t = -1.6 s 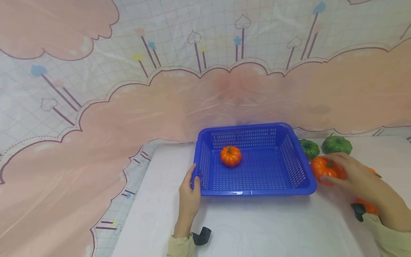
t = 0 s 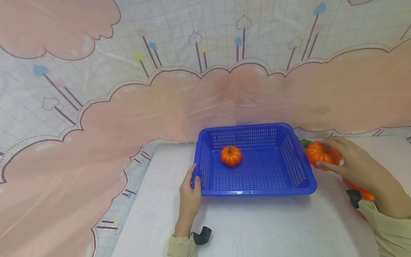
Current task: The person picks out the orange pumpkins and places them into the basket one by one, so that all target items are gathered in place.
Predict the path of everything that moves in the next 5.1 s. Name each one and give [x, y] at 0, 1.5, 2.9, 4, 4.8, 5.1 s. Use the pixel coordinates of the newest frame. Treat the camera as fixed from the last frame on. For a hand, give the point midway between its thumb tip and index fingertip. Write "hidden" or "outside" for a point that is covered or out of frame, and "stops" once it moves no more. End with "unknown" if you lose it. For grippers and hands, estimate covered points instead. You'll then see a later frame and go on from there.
small orange pumpkin: [322, 155] [300, 149] [278, 150] [273, 151] [268, 149] [265, 149]
right hand: [312, 154] [290, 149] [269, 150] [264, 149] [259, 148] [256, 148]

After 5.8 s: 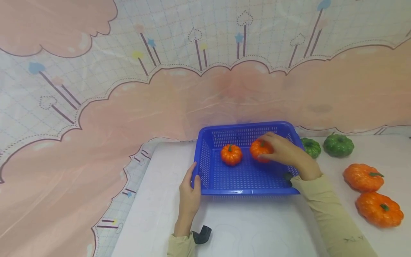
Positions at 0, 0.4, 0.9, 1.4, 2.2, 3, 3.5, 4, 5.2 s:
small orange pumpkin: [262, 151] [259, 151] [257, 150] [255, 150] [253, 150] [253, 151] stops
right hand: [253, 149] [250, 150] [249, 149] [246, 149] [245, 148] [244, 149] [244, 149] [245, 147] [252, 147]

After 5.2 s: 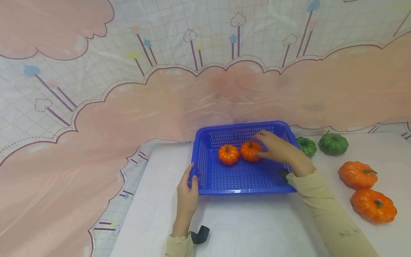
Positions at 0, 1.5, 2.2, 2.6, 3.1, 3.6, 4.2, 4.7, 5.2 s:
right hand: [249, 147] [263, 148] [270, 151] [275, 154] [284, 157] [291, 161] [299, 164] [305, 166] [312, 169]

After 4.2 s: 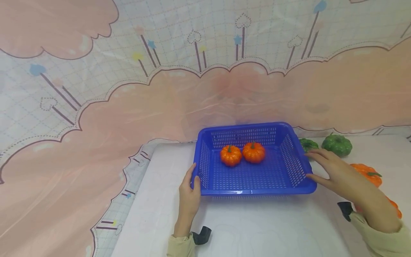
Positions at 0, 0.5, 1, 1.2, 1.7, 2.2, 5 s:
right hand: [303, 166] [308, 168] [315, 171] [318, 173] [326, 178] [335, 185] unknown

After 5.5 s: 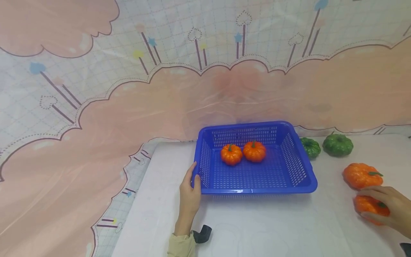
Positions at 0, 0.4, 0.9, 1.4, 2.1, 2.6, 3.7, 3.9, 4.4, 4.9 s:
wide orange pumpkin: [374, 207] [372, 206] [370, 201] [360, 193] [348, 185] [340, 180] [327, 174] [323, 173] [314, 171] [306, 169]
right hand: [358, 208] [355, 204] [352, 199] [343, 195] [329, 187] [321, 181] [308, 175] [305, 174] [297, 172] [290, 170]

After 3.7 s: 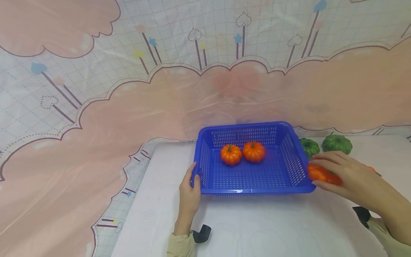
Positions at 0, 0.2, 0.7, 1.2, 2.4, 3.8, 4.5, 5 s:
wide orange pumpkin: [326, 174] [322, 173] [313, 171] [305, 169] [284, 164] [265, 161] [258, 161] [255, 161]
right hand: [307, 175] [304, 174] [296, 172] [289, 170] [268, 166] [250, 164] [244, 164] [240, 164]

